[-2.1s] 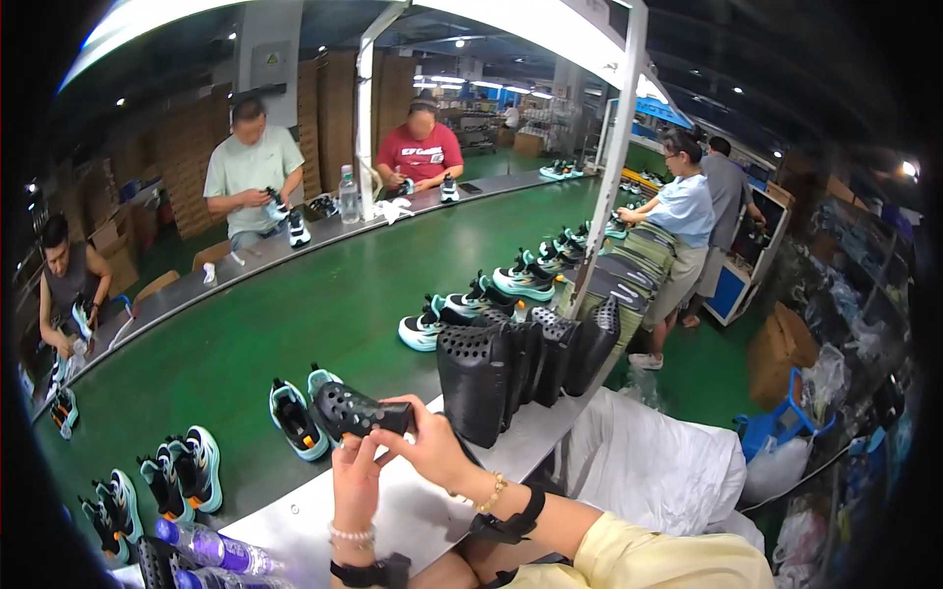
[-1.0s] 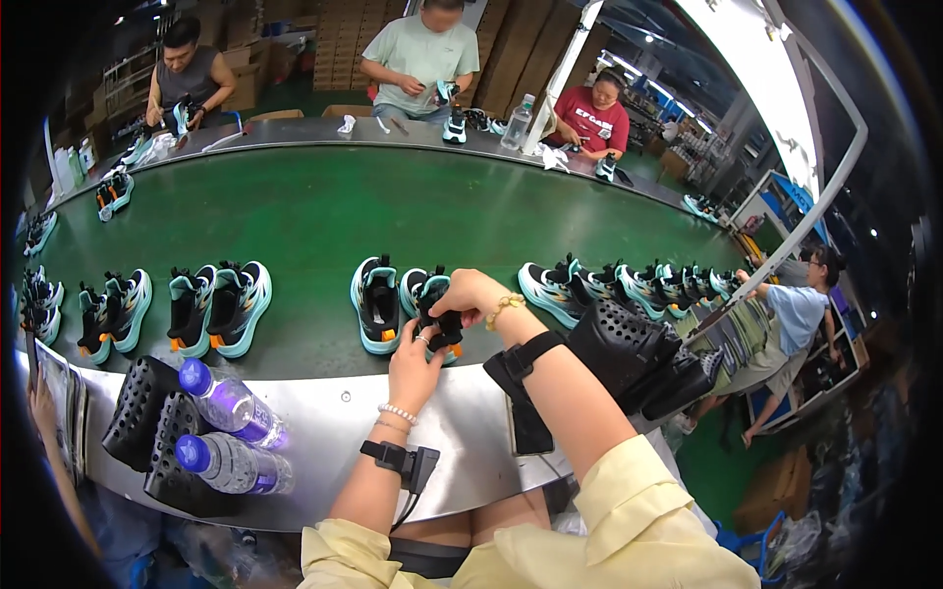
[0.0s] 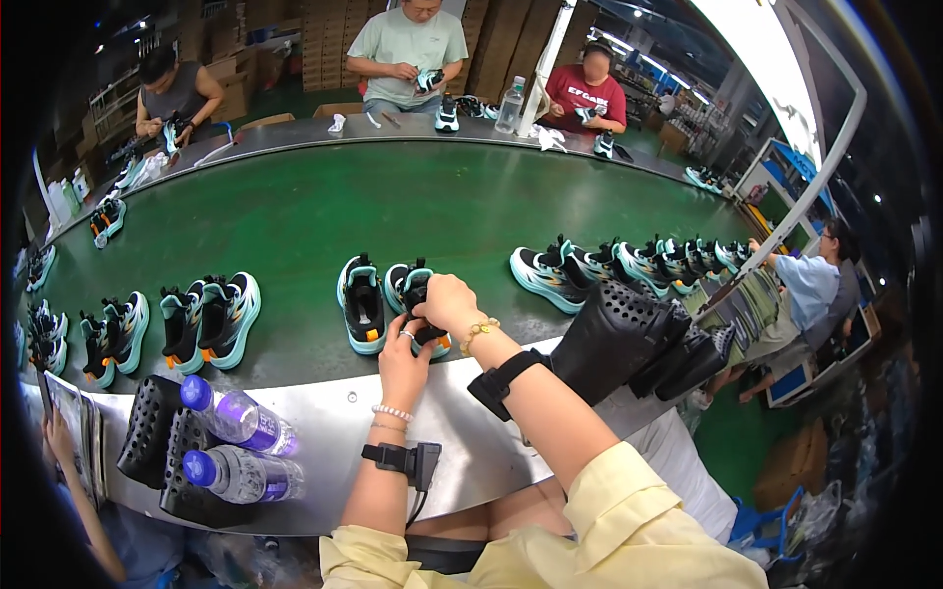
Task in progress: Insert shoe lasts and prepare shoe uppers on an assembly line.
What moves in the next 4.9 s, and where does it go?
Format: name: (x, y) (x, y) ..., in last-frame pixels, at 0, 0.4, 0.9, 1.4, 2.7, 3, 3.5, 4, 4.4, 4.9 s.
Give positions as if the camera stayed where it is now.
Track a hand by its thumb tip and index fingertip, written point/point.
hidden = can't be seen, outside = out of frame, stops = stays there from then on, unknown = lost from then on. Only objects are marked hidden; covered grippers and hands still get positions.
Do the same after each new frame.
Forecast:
black and mint sneaker: (414, 302) (407, 300) (405, 300) (388, 307) (352, 310) stops
black and mint sneaker: (547, 277) (547, 277) (547, 277) (547, 277) (532, 278) (515, 285) (460, 308) (447, 296) (434, 295) (427, 298)
black perforated shoe last: hidden hidden hidden hidden (680, 323) (682, 327) (734, 280) (459, 304) (439, 308) hidden
left hand: (430, 340)/(422, 324) (427, 343)/(418, 326) (421, 340)/(414, 325) (404, 304)/(374, 266) (542, 308)/(552, 280) (529, 317)/(517, 304) (466, 341)/(461, 323) (457, 337)/(449, 321) (452, 341)/(443, 327) (435, 341)/(428, 328)
right hand: (422, 312)/(431, 299) (423, 302)/(423, 303) (415, 304)/(417, 302) (408, 335)/(408, 319) (685, 330)/(701, 340) (683, 336)/(702, 346) (735, 294)/(747, 307) (460, 296)/(491, 306) (436, 300)/(450, 302) (431, 309)/(435, 308)

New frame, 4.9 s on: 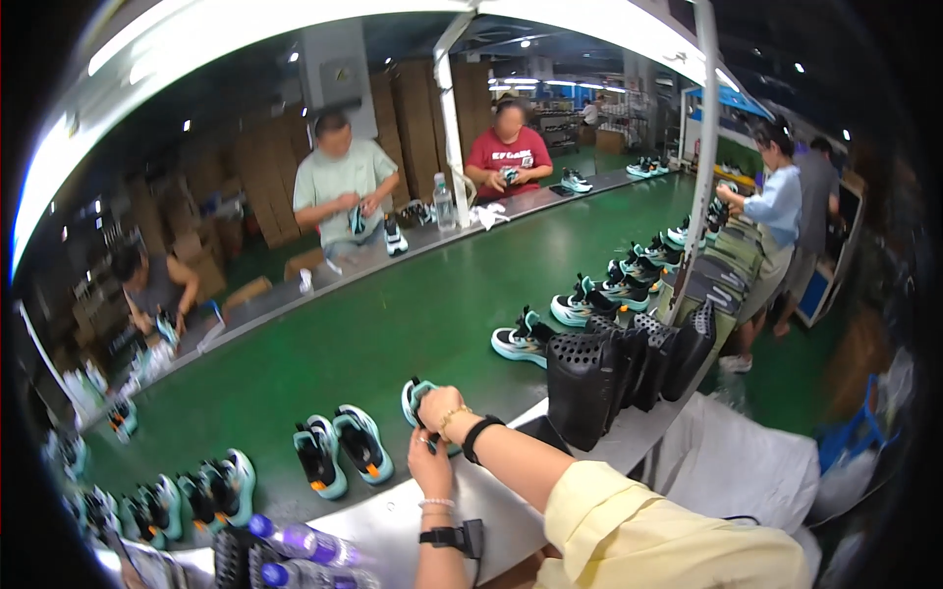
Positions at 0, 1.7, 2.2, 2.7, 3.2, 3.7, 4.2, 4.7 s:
black and mint sneaker: (424, 408) (397, 420) (384, 431) (346, 433) stops
left hand: (444, 439)/(435, 432) (408, 432)/(386, 405) (377, 430)/(349, 401) (516, 498)/(521, 498) (575, 530)/(573, 508) (500, 503)/(483, 479) (497, 441)/(476, 420) (436, 452)/(427, 444)
right hand: (433, 415)/(437, 412) (418, 466)/(420, 443) (484, 478)/(474, 471) (598, 482)/(588, 489) (589, 509)/(584, 513) (596, 518)/(591, 520) (597, 523)/(592, 526) (614, 501)/(604, 505)

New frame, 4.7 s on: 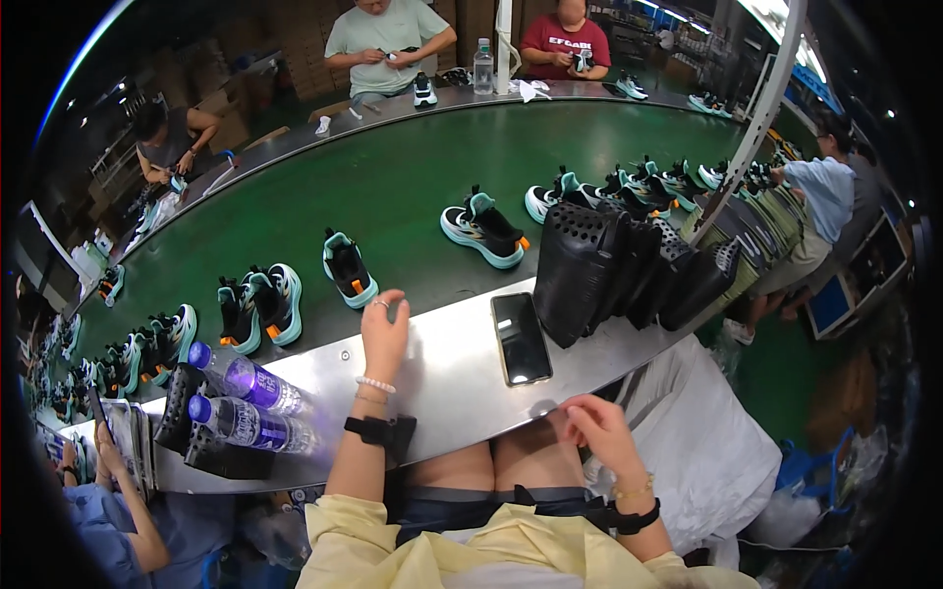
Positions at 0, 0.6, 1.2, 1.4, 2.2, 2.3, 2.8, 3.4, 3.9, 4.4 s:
black and mint sneaker: (485, 231) (485, 231) (425, 236) (396, 259) (401, 253) (401, 261) (401, 261) (401, 261) (395, 263) (411, 263)
black perforated shoe last: hidden hidden (731, 259) (725, 252) (444, 284) (433, 301) (407, 273) (407, 269) (398, 254) (404, 271)
left hand: (403, 305)/(397, 294) (478, 267)/(475, 242) (420, 261)/(412, 250) (399, 285)/(394, 274) (412, 282)/(416, 276) (421, 274)/(434, 283) (396, 299)/(409, 286) (418, 297)/(424, 281) (402, 297)/(391, 280) (418, 298)/(409, 284)
right hand: (572, 411)/(561, 412) (764, 281)/(759, 271) (732, 254)/(742, 247) (727, 233)/(744, 235) (466, 313)/(433, 273) (447, 323)/(411, 291) (423, 318)/(418, 258) (411, 285)/(428, 259) (404, 252)/(423, 253) (387, 255)/(423, 251)

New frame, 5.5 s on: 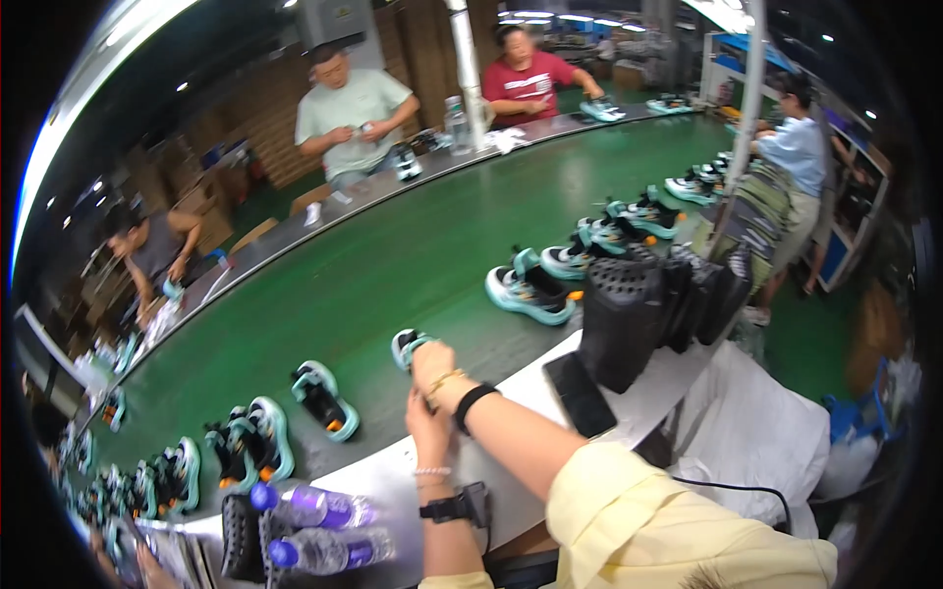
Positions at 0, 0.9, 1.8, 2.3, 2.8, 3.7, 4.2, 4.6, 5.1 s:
black and mint sneaker: (415, 356) (387, 365) (389, 384) (344, 392) stops
black and mint sneaker: (530, 292) (530, 292) (530, 292) (530, 292) (478, 335) (445, 346) stops
black perforated shoe last: hidden hidden (717, 252) (691, 264) (712, 200) (456, 359) hidden hidden hidden
left hand: (441, 402)/(428, 386) (399, 367)/(378, 341) (385, 389)/(356, 364) (485, 317)/(477, 287) (491, 361)/(483, 350) (475, 378)/(464, 362) (481, 374)/(465, 365) (444, 359)/(426, 341) (464, 356)/(429, 319)
right hand: (416, 368)/(422, 362) (395, 409)/(412, 403) (668, 273)/(672, 271) (694, 271)/(715, 271) (727, 214)/(732, 230) (450, 343)/(466, 335) (447, 334)/(469, 335) (456, 360)/(472, 356) (468, 402)/(464, 369)

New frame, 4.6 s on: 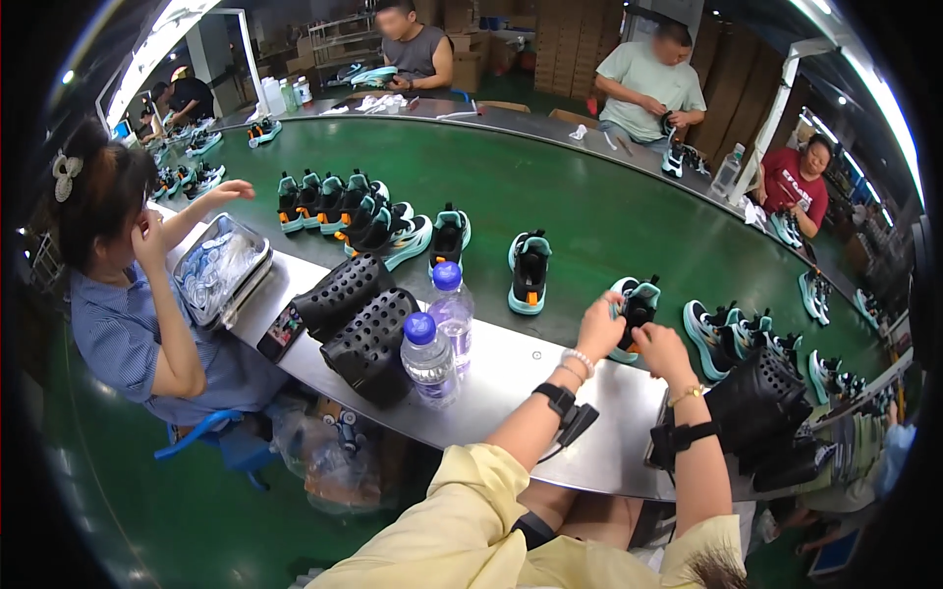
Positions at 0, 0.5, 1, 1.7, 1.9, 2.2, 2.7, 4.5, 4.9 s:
black and mint sneaker: (632, 315) (631, 322) (622, 317) (612, 315) (621, 314) (590, 296) stops
black and mint sneaker: (710, 339) (710, 339) (710, 339) (710, 339) (710, 339) (710, 339) (672, 323) (642, 314) (636, 307)
black perforated shoe last: hidden hidden hidden hidden hidden hidden (816, 456) (671, 353) (671, 313)
left hand: (622, 323)/(622, 299) (633, 334)/(634, 288) (622, 329)/(621, 280) (611, 327)/(609, 284) (617, 324)/(614, 285) (664, 268)/(659, 250) (697, 373)/(687, 352) (656, 377)/(666, 372) (626, 334)/(623, 316)
right hand: (634, 331)/(641, 339) (611, 366)/(627, 343) (604, 362)/(621, 342) (592, 361)/(607, 342) (599, 361)/(615, 343) (750, 436)/(760, 413) (823, 449)/(832, 455) (680, 372)/(690, 360) (670, 315)/(683, 326)

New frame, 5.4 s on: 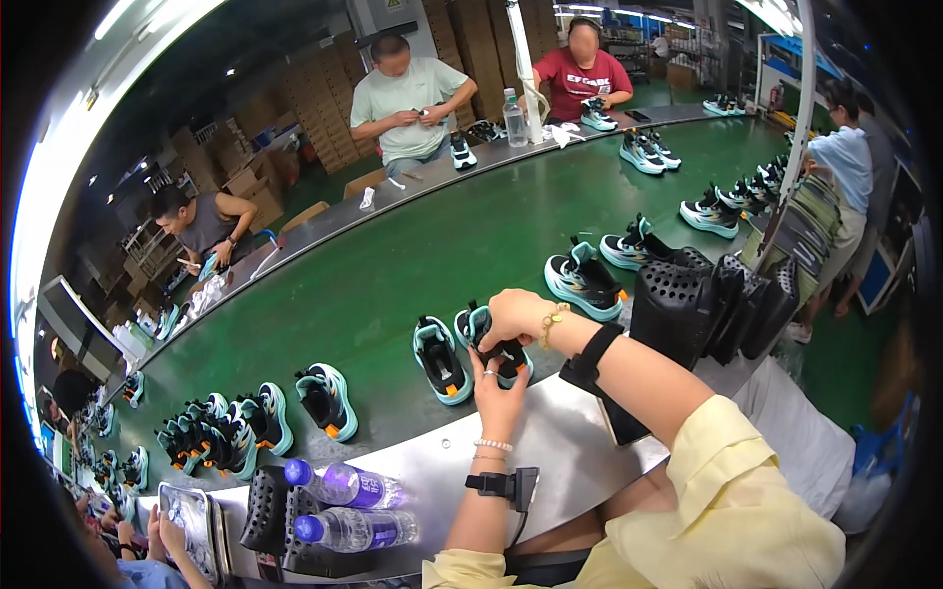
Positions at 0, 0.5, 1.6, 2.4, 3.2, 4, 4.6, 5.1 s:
black and mint sneaker: (489, 339) (467, 337) (477, 326) (455, 319) (452, 328) (428, 352) stops
black and mint sneaker: (585, 281) (585, 281) (585, 281) (585, 281) (585, 281) (585, 281) (552, 306) (544, 326)
black perforated shoe last: hidden hidden (743, 279) (743, 279) (743, 279) (745, 277) (747, 275) (781, 199)
left hand: (526, 369)/(507, 360) (516, 375)/(495, 359) (510, 376)/(498, 362) (496, 368)/(482, 350) (492, 371)/(476, 353) (474, 369)/(473, 356) (567, 328)/(556, 317) (533, 308)/(490, 284)
right hand: (488, 351)/(510, 340) (483, 342)/(485, 342) (486, 337)/(486, 337) (469, 328)/(469, 329) (460, 328)/(460, 330) (729, 242)/(743, 236) (749, 285)/(771, 285) (788, 210)/(799, 228)

